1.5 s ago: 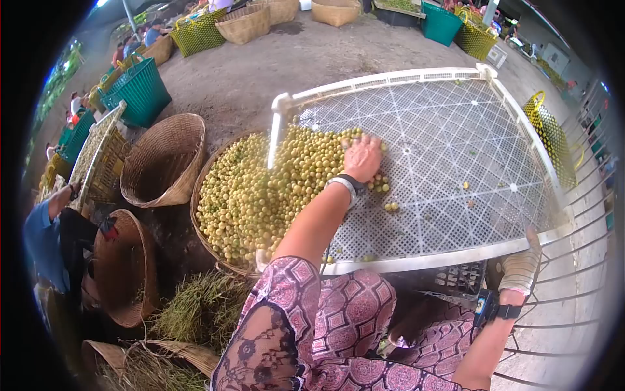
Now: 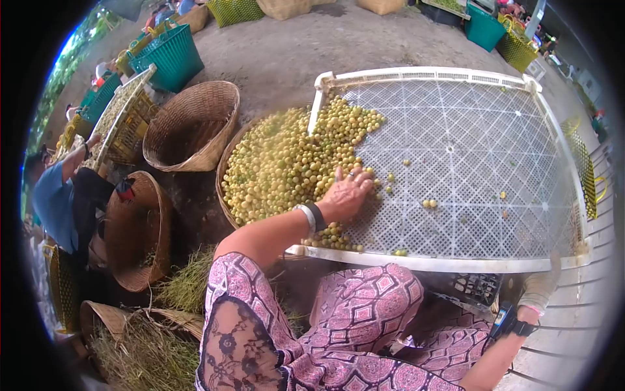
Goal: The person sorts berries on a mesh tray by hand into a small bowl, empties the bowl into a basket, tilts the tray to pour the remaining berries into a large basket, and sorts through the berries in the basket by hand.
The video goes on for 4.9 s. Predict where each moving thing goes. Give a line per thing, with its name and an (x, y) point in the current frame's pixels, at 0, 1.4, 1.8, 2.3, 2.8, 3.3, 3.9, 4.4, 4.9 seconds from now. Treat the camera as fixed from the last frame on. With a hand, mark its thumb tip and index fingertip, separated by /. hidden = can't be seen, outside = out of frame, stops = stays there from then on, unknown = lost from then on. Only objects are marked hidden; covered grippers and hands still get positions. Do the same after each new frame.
white plastic mesh tray: (449, 156) (449, 156) (447, 156) (449, 155) (472, 169) (494, 166) (452, 160) (481, 175) (451, 154)
left hand: (364, 195)/(371, 184) (330, 255)/(340, 242) (320, 230)/(325, 226) (310, 179)/(317, 170) (357, 136)/(354, 118) (350, 131)/(351, 121) (307, 144)/(305, 140) (342, 179)/(347, 163) (304, 164)/(309, 158)
right hand: (554, 251)/(546, 245) (556, 249)/(545, 242) (554, 248)/(546, 244) (555, 252)/(544, 246) (540, 265)/(549, 256) (558, 256)/(554, 250) (555, 251)/(548, 243) (540, 267)/(550, 252) (556, 251)/(548, 243)

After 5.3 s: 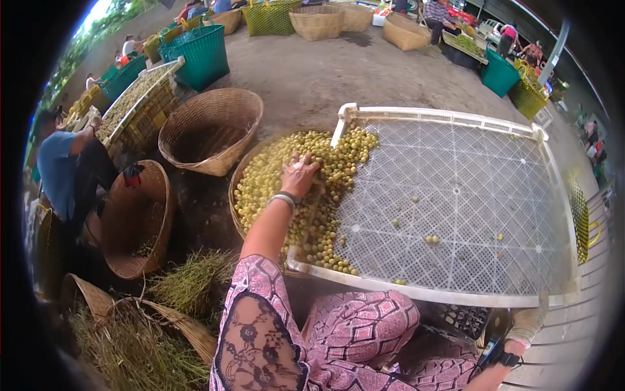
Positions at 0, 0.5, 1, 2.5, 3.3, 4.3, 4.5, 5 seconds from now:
white plastic mesh tray: (455, 193) (453, 195) (455, 200) (458, 202) (471, 205) (471, 188) (484, 176) (486, 189)
left hand: (311, 174)/(318, 165) (307, 180)/(304, 166) (290, 239)/(287, 236) (301, 235)/(292, 245) (301, 219)/(298, 228) (304, 202)/(297, 201) (352, 224)/(333, 222) (365, 232)/(359, 235)
right hand: (545, 289)/(536, 281) (544, 287)/(535, 281) (543, 283)/(533, 279) (546, 244)/(546, 245) (564, 264)/(565, 266) (608, 274)/(604, 273) unknown

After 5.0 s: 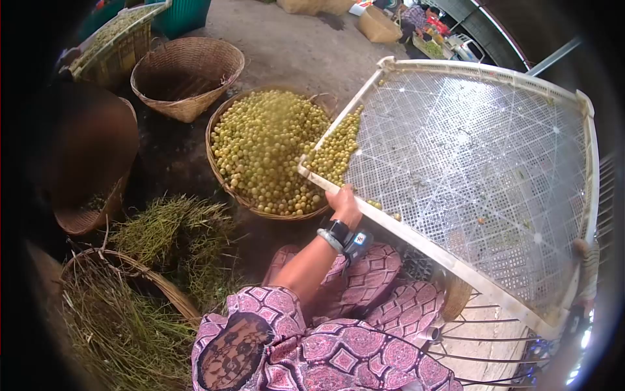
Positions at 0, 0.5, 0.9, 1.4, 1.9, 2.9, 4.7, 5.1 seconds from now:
white plastic mesh tray: (466, 158) (475, 170) (475, 170) (470, 172) (479, 192) (447, 237) (405, 206) (405, 206)
left hand: (348, 183)/(340, 186) (352, 175)/(339, 182) (360, 184)/(350, 188) (368, 194)/(362, 193) (389, 186)/(373, 177) (425, 218)/(414, 190) unknown
right hand: (580, 235)/(577, 221) (599, 242)/(592, 225) (616, 238)/(604, 220) (610, 261)/(599, 246) (573, 308)/(578, 294) (488, 310)/(487, 296) unknown

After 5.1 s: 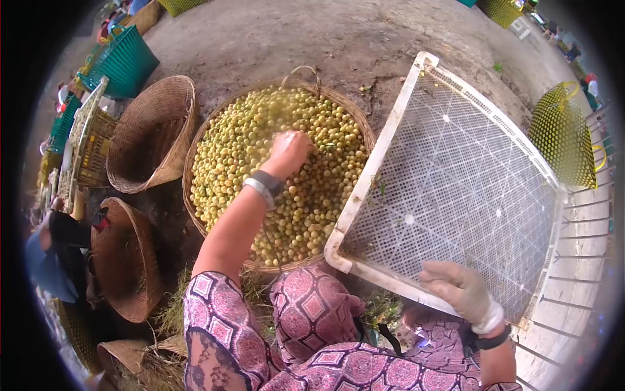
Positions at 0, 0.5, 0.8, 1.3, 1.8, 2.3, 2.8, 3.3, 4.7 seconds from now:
left hand: (309, 148)/(307, 148) (330, 143)/(330, 141) (335, 139)/(333, 137) (333, 116)/(330, 120) (327, 124)/(324, 126) (319, 139)/(317, 141) (262, 140)/(263, 138) (259, 179)/(261, 178) (232, 161)/(238, 158)
right hand: (436, 289)/(430, 268) (433, 285)/(426, 267) (428, 289)/(421, 270) (424, 287)/(418, 272) (423, 289)/(417, 274) (420, 294)/(416, 276) (415, 298)/(411, 279) (410, 299)/(404, 281) (415, 303)/(409, 284)

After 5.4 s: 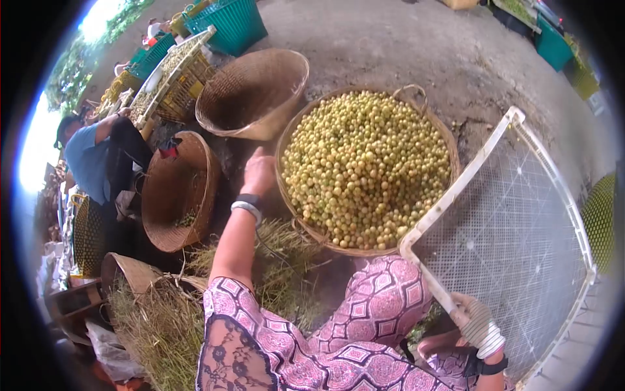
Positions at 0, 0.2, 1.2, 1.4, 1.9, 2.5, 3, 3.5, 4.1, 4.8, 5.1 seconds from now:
left hand: (267, 167)/(275, 159) (331, 144)/(319, 128) (400, 164)/(394, 143) (407, 179)/(401, 157) (379, 179)/(376, 155) (362, 174)/(351, 168) (370, 148)/(367, 149) (378, 127)/(379, 124) (377, 124)/(377, 125) (398, 122)/(403, 123) (412, 136)/(408, 137)

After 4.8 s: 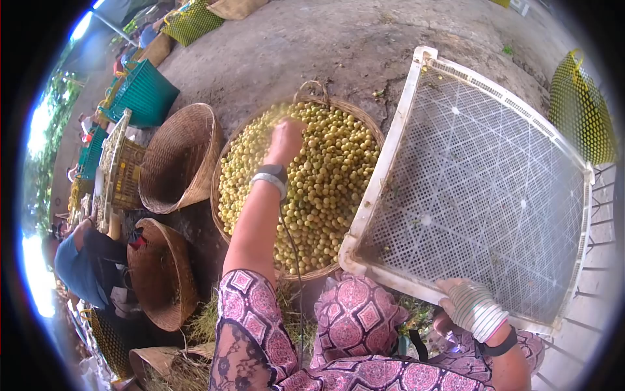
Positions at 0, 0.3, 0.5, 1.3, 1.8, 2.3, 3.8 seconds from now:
white plastic mesh tray: (475, 193) (474, 191) (475, 192) (465, 195) (464, 200) (467, 205) (447, 288)
left hand: (300, 130)/(306, 128) (321, 136)/(318, 138) (319, 134)/(317, 135) (277, 165)/(275, 165) (245, 178)/(247, 181) (246, 187)/(247, 187) (278, 238)/(284, 241)
right hand: (445, 301)/(442, 287) (444, 301)/(442, 285) (444, 301)/(442, 284) (440, 301)/(438, 285) (440, 304)/(438, 288) (437, 306)/(433, 290) (379, 298)/(377, 285)

